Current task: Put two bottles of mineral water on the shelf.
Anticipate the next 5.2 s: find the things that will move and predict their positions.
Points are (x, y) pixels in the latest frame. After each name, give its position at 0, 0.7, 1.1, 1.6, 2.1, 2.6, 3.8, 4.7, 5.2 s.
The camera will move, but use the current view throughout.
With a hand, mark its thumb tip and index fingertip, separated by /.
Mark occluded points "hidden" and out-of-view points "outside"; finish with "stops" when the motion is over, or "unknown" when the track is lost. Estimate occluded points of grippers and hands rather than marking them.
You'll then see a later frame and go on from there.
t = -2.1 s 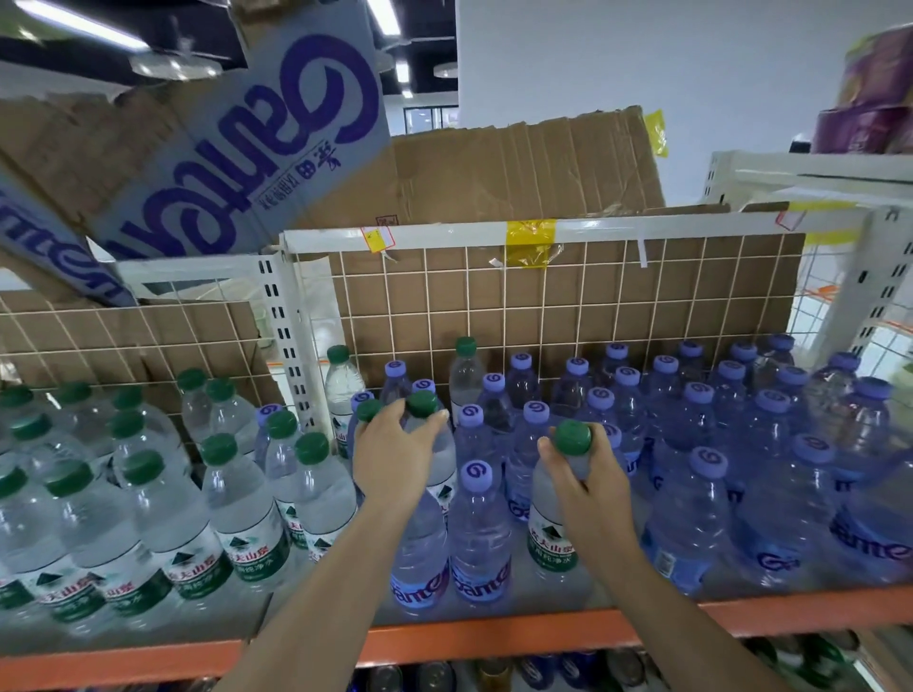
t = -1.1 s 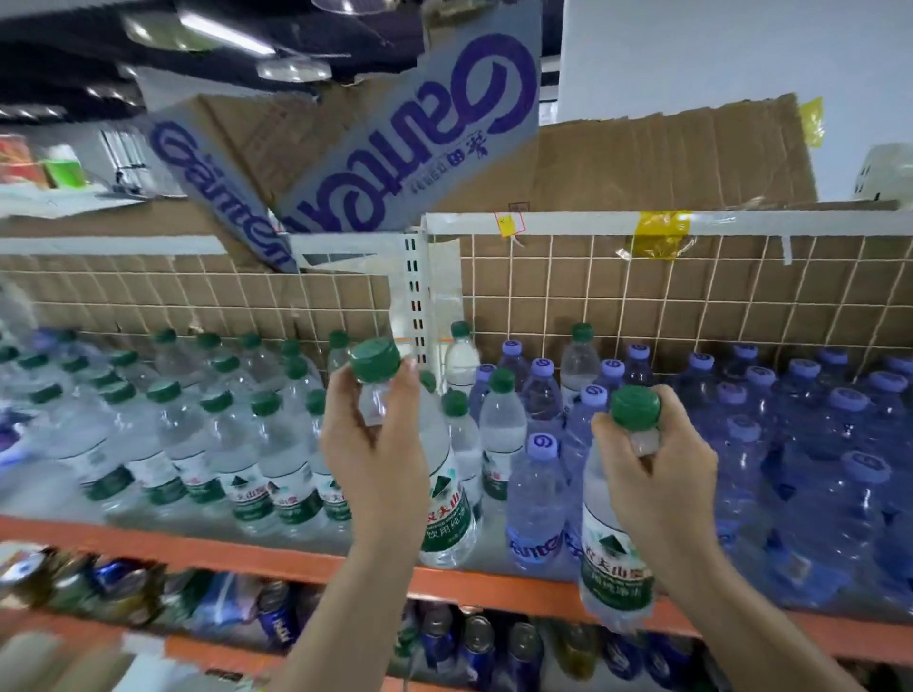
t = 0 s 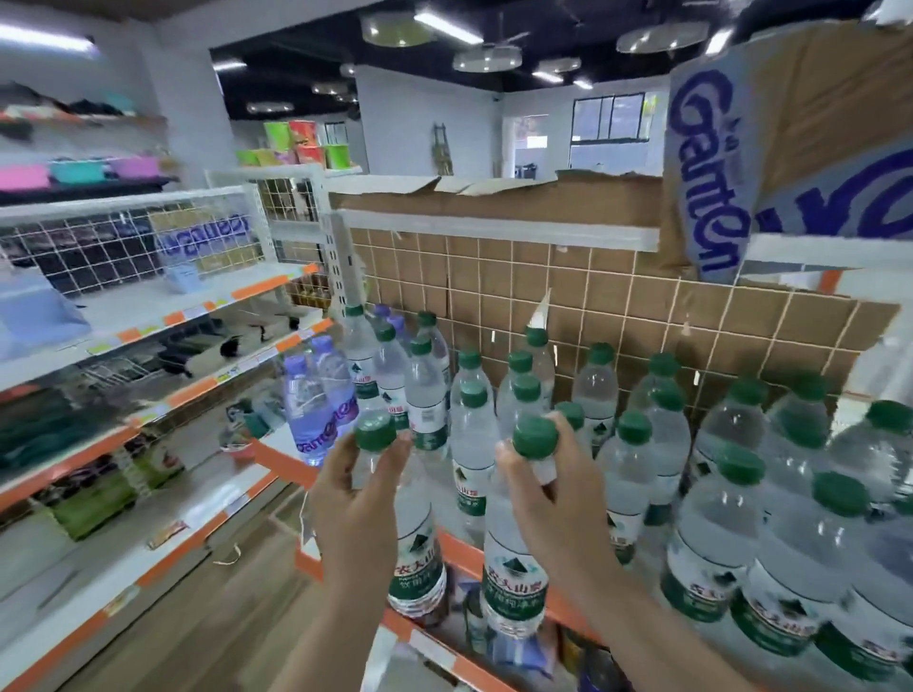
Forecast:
green-capped water bottle: (519, 528) (412, 426) (418, 423) (419, 420) (419, 420) (419, 420) (419, 420) hidden hidden
green-capped water bottle: (404, 521) (365, 420) (379, 412) (381, 414) (381, 414) (381, 414) (381, 414) hidden hidden
purple Ganten water bottle: (334, 382) (334, 382) (334, 382) (334, 382) (338, 371) (320, 364) (629, 452) outside outside
purple Ganten water bottle: (307, 411) (307, 411) (307, 411) (307, 411) (307, 410) (308, 409) (813, 543) outside outside
left hand: (411, 435)/(399, 421) (374, 372)/(367, 360) (380, 368)/(384, 368) (331, 335)/(340, 323) (312, 367)/(332, 358) (321, 364)/(325, 355) (655, 389)/(658, 363) outside outside
right hand: (495, 446)/(508, 463) (390, 376)/(396, 381) (396, 375)/(405, 369) (354, 350)/(369, 331) (274, 418)/(319, 391) (281, 414)/(315, 383) (740, 536)/(815, 470) outside outside

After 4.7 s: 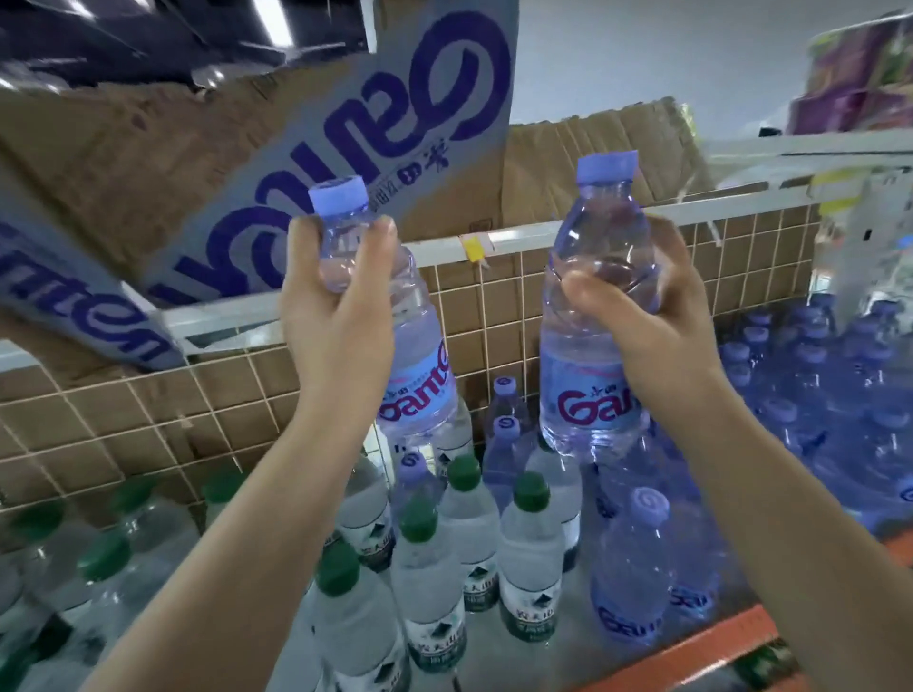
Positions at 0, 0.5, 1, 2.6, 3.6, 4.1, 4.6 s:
purple Ganten water bottle: (397, 325) (454, 383) (464, 420) (446, 439) (446, 439) (446, 439) hidden
purple Ganten water bottle: (596, 307) (635, 367) (635, 426) (643, 460) (643, 460) hidden hidden
green-capped water bottle: (556, 499) (556, 499) (556, 499) (557, 499) (534, 385) (212, 447) outside
green-capped water bottle: (570, 363) (570, 363) (570, 363) (577, 392) (601, 303) (390, 347) outside
left hand: (378, 224)/(369, 226) (466, 319)/(448, 318) (474, 370)/(460, 379) (575, 479)/(543, 453) (516, 295)/(506, 304) unknown
right hand: (565, 275)/(583, 227) (599, 362)/(604, 316) (604, 430)/(594, 377) (564, 358)/(573, 341) (579, 244)/(590, 233) (332, 231)/(398, 208) outside

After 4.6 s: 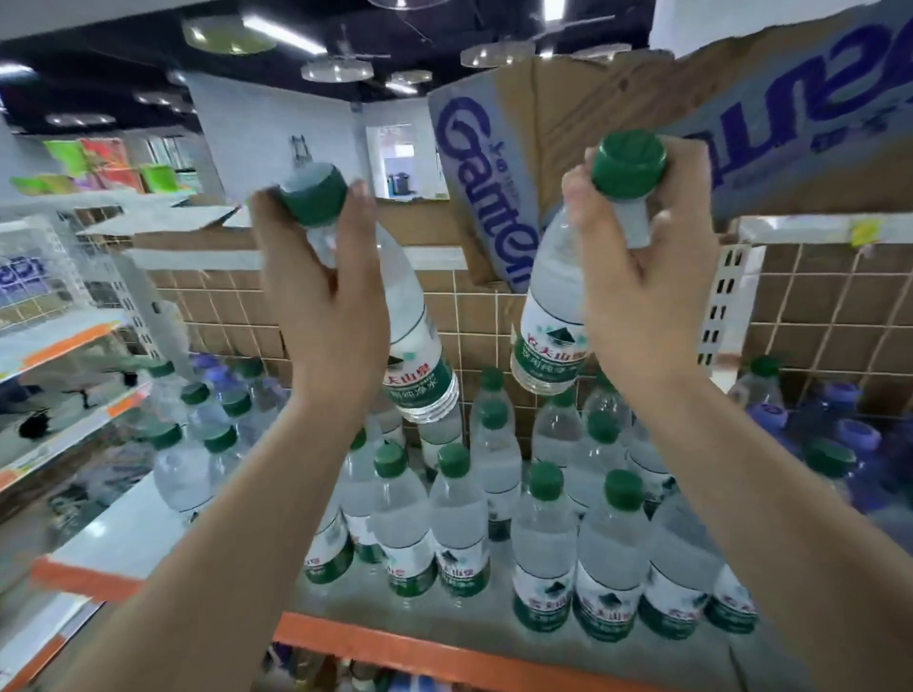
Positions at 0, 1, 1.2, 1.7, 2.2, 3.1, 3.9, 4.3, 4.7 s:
green-capped water bottle: (392, 307) (417, 433) (419, 437) (409, 441) hidden hidden hidden hidden hidden
green-capped water bottle: (571, 278) (512, 375) (515, 387) (514, 391) hidden hidden hidden hidden hidden
purple Ganten water bottle: (204, 367) (204, 367) (204, 367) (204, 367) (205, 376) (208, 392) (173, 317) (171, 276) (344, 279)
purple Ganten water bottle: (221, 381) (221, 381) (221, 381) (221, 381) (221, 381) (211, 405) (206, 314) (245, 275) (429, 275)
left hand: (337, 185)/(323, 194) (434, 416)/(422, 405) (432, 418)/(428, 407) (425, 409)/(430, 390) (210, 327)/(206, 336) (204, 372)/(210, 365) (182, 276)/(164, 273) (177, 220)/(165, 223) (344, 192)/(321, 195)
right hand: (575, 173)/(608, 170) (505, 360)/(517, 355) (515, 372)/(511, 358) (477, 346)/(490, 330) (220, 334)/(242, 323) (208, 379)/(220, 375) (194, 267)/(225, 269) (245, 209)/(282, 219) (448, 170)/(493, 197)

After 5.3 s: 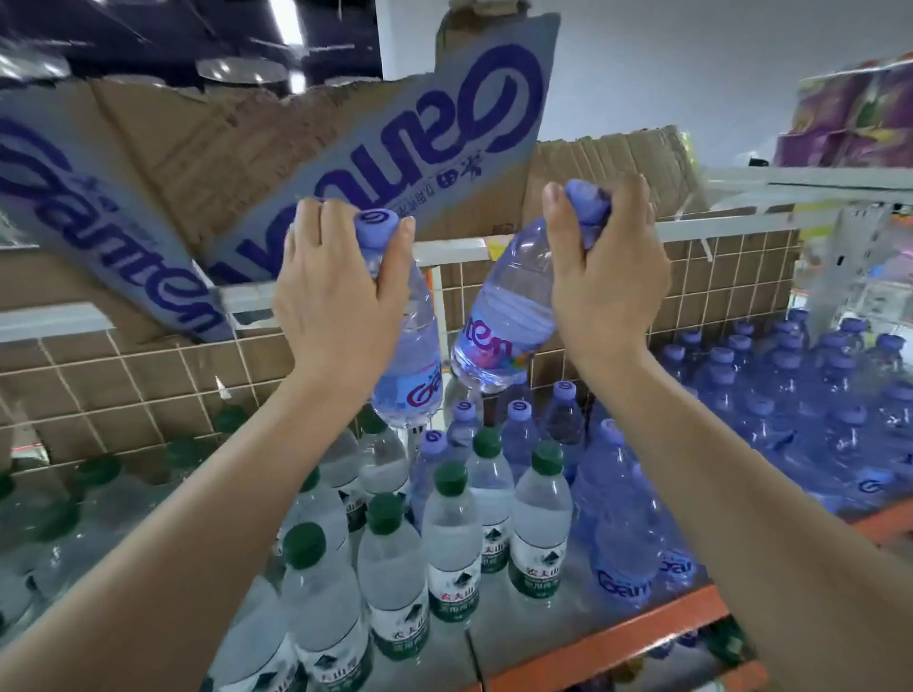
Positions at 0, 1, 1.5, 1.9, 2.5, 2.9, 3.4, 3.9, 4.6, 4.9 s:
purple Ganten water bottle: (404, 328) (552, 330) (561, 338) (571, 407) (554, 492) (548, 496) stops
purple Ganten water bottle: (519, 293) (581, 364) (577, 384) hidden hidden hidden hidden hidden hidden hidden
green-capped water bottle: (465, 399) (465, 399) (465, 399) (465, 399) (464, 398) (467, 395) (519, 324) (553, 283) (334, 263) (177, 306)
green-capped water bottle: (541, 521) (541, 521) (541, 521) (541, 521) (541, 521) (541, 521) (545, 518) (564, 492) (96, 341) outside
left hand: (395, 215)/(351, 236) (572, 261)/(540, 270) (578, 265)/(553, 277) (604, 344)/(585, 341) (566, 446)/(553, 437) (564, 444)/(539, 442) (574, 488)/(523, 461) (594, 436)/(539, 447) (61, 189)/outside outside
right hand: (561, 184)/(589, 210) (568, 321)/(585, 315) (553, 346)/(559, 341) unknown

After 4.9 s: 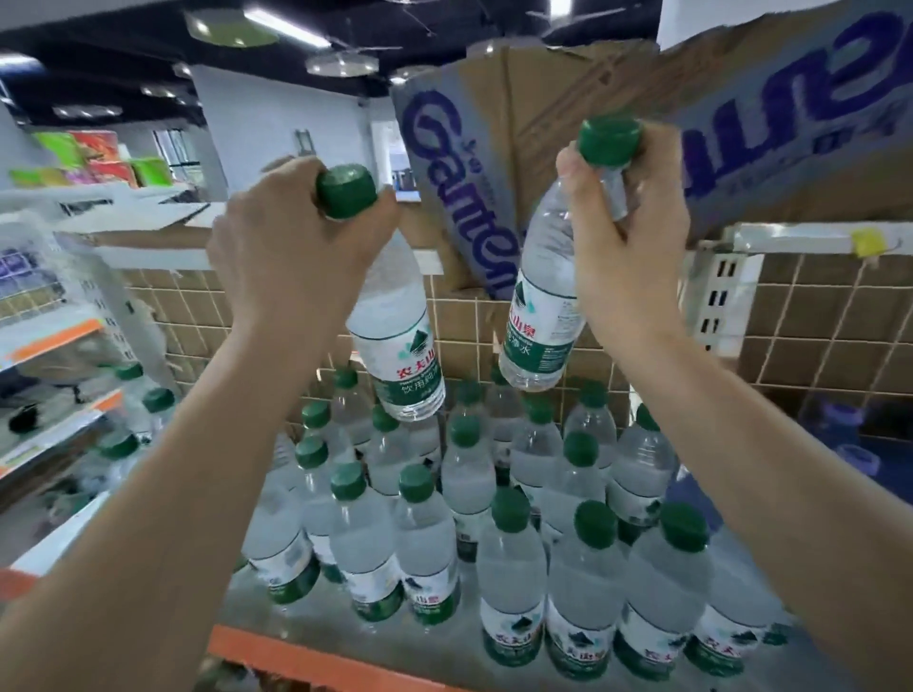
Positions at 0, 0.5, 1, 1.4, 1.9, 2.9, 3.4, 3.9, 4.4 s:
green-capped water bottle: (559, 264) (275, 249) (175, 286) (233, 360) (240, 381) hidden hidden hidden hidden
green-capped water bottle: (385, 300) (229, 286) (233, 354) (241, 405) (253, 429) hidden hidden hidden hidden
green-capped water bottle: (751, 618) (751, 618) (751, 618) (751, 618) (751, 618) (751, 618) (731, 595) (748, 643) (739, 646)
green-capped water bottle: outside outside outside outside outside outside (834, 578) (832, 575) (788, 553)
left hand: (384, 180)/(331, 225) (211, 195)/(176, 218) (257, 298)/(229, 302) (273, 379)/(250, 369) (276, 412)/(277, 396) (606, 410)/(556, 409) (809, 548)/(764, 503) (809, 600)/(799, 574) (801, 608)/(793, 578)
right hand: (570, 156)/(598, 153) (332, 158)/(352, 153) (245, 238)/(267, 234) (281, 341)/(295, 330) (291, 381)/(292, 375) (607, 354)/(604, 352) (812, 503)/(824, 495) (761, 494)/(815, 500) (731, 495)/(787, 501)

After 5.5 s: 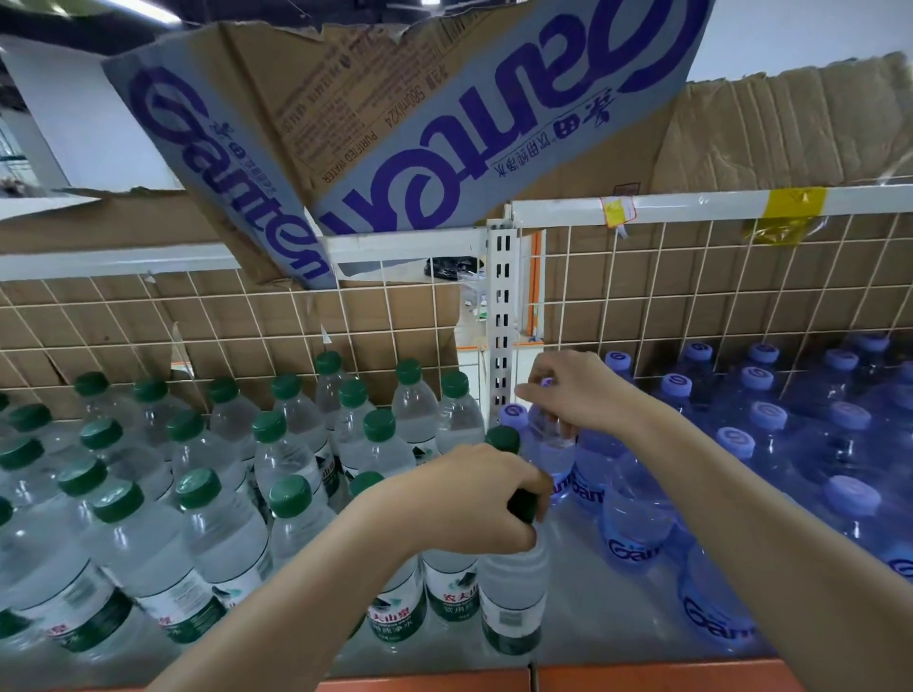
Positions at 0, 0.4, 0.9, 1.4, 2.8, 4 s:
purple Ganten water bottle: (551, 442) (558, 470) (558, 470) (558, 470) (554, 413) (542, 408)
purple Ganten water bottle: (514, 421) (518, 428) (546, 457) (570, 488) stops
left hand: (531, 524)/(547, 515) (532, 525)/(551, 511) (546, 531)/(514, 507) (556, 533)/(519, 503) (561, 409)/(552, 391) (553, 369)/(538, 364)
right hand: (515, 385)/(536, 396) (508, 429)/(518, 419) (532, 426)/(555, 421) (566, 443)/(581, 436) (619, 369)/(607, 356) (604, 372)/(607, 362)

